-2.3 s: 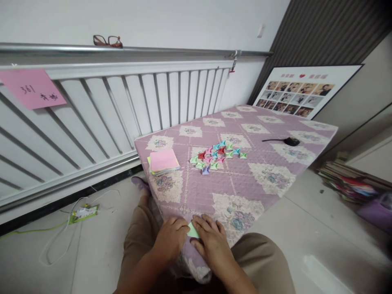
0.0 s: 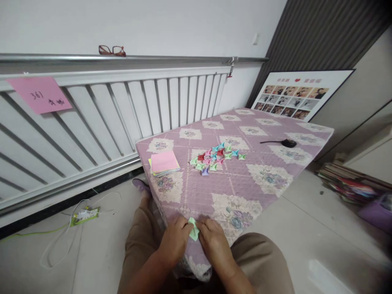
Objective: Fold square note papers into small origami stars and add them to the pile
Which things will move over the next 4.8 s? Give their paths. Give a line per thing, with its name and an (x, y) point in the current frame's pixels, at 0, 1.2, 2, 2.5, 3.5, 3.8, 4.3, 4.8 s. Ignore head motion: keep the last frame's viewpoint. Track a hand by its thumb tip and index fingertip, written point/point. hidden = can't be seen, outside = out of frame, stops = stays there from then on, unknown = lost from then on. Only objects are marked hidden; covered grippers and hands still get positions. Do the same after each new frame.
left hand: (189, 230)/(192, 228) (188, 252)/(195, 241) (179, 247)/(188, 232) (189, 236)/(191, 234) (184, 225)/(182, 230) (183, 224)/(182, 228) (189, 228)/(194, 222) (188, 233)/(194, 224)
right hand: (200, 229)/(195, 226) (191, 234)/(189, 210) (200, 242)/(191, 228) (197, 239)/(192, 230) (197, 221)/(201, 226) (198, 220)/(201, 224) (198, 226)/(196, 225) (193, 245)/(192, 224)

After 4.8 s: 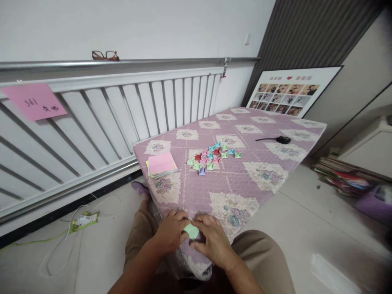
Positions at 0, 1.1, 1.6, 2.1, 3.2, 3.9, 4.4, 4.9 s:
light green origami paper: (192, 231) (188, 250) (189, 244) (191, 233) (191, 232) (192, 230) stops
left hand: (187, 233)/(193, 224) (184, 254)/(186, 245) (183, 246)/(186, 246) (186, 230)/(187, 234) (185, 229)/(190, 230) (189, 226)/(187, 228) (189, 229)/(188, 227) (188, 231)/(188, 228)
right hand: (192, 245)/(190, 223) (189, 274)/(187, 246) (193, 250)/(188, 244) (196, 231)/(194, 234) (197, 227)/(197, 230) (196, 228)/(198, 229) (194, 228)/(196, 229) (195, 231)/(197, 229)

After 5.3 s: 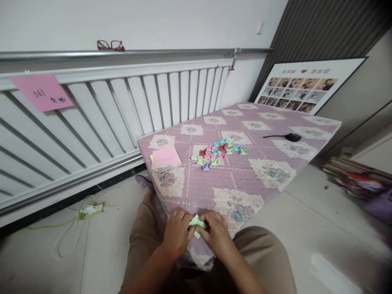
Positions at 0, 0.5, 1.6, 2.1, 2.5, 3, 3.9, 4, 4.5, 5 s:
light green origami paper: (197, 224) (197, 223) (198, 225) (198, 226) (199, 227) (199, 228) (199, 227) (198, 227) (197, 232) (198, 234)
left hand: (193, 226)/(192, 222) (193, 226)/(192, 223) (195, 230)/(194, 222) (196, 233)/(194, 223) (197, 232)/(194, 224) (191, 234)/(195, 229) (198, 250)/(201, 239) (198, 249)/(201, 240) (198, 250)/(202, 241) (196, 247)/(201, 240)
right hand: (199, 226)/(200, 224) (200, 231)/(200, 224) (200, 231)/(201, 225) (199, 232)/(201, 225) (203, 236)/(200, 226) (203, 236)/(199, 226) (206, 233)/(198, 216) (206, 233)/(197, 215) (201, 229)/(202, 230) (201, 233)/(201, 234)

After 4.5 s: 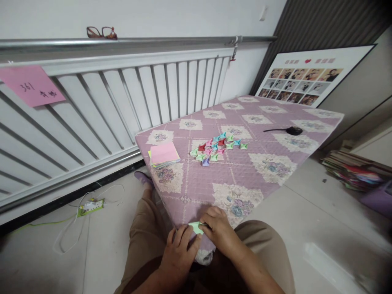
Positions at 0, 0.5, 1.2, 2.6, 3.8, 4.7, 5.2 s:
left hand: (197, 246)/(201, 236) (196, 243)/(200, 235) (195, 246)/(200, 238) (195, 244)/(199, 234) (194, 230)/(195, 226) (196, 226)/(194, 232) (195, 231)/(193, 235)
right hand: (200, 224)/(202, 226) (200, 229)/(200, 230) (205, 235)/(196, 229) (202, 227)/(200, 220) (205, 229)/(204, 227) (200, 223)/(201, 230) (199, 222)/(202, 232)

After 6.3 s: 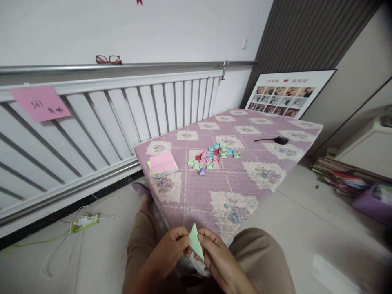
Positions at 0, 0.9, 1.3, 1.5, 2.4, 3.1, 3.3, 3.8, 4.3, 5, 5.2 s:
light green origami paper: (195, 242) (194, 241) (196, 237) (197, 236) (195, 236) (198, 236) (198, 231) (194, 220) stops
left hand: (192, 237)/(188, 245) (191, 235)/(189, 243) (191, 232)/(193, 231) (196, 239)/(194, 236) (195, 241)/(192, 246) (193, 234)/(195, 235) (193, 226)/(195, 228) (189, 217)/(191, 219) (187, 217)/(190, 218) (189, 217)/(189, 222) (189, 221)/(188, 224)
right hand: (197, 231)/(196, 240) (199, 250)/(192, 249) (198, 244)/(201, 250) (197, 243)/(199, 250) (197, 231)/(197, 234) (199, 226)/(201, 236) (199, 222)/(200, 228) (200, 221)/(198, 219) (198, 219)/(197, 218) (196, 218)/(196, 222) (195, 220)/(197, 225)

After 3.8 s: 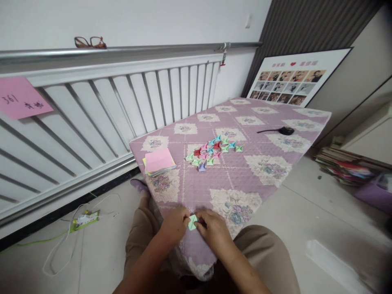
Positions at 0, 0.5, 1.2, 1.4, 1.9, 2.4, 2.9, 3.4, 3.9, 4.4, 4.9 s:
left hand: (187, 219)/(190, 220) (185, 219)/(188, 219) (187, 219)/(187, 224) (187, 223)/(187, 226) (186, 234)/(192, 225) (186, 235)/(193, 226) (186, 223)/(188, 217) (187, 224)/(189, 216) stops
right hand: (199, 223)/(197, 221) (196, 221)/(195, 220) (195, 219)/(195, 224) (194, 222)/(195, 227) (198, 231)/(191, 224) (196, 221)/(197, 224) (198, 223)/(196, 216) (198, 222)/(196, 209) (199, 222)/(197, 206) (197, 224)/(194, 217) (196, 227)/(194, 227)

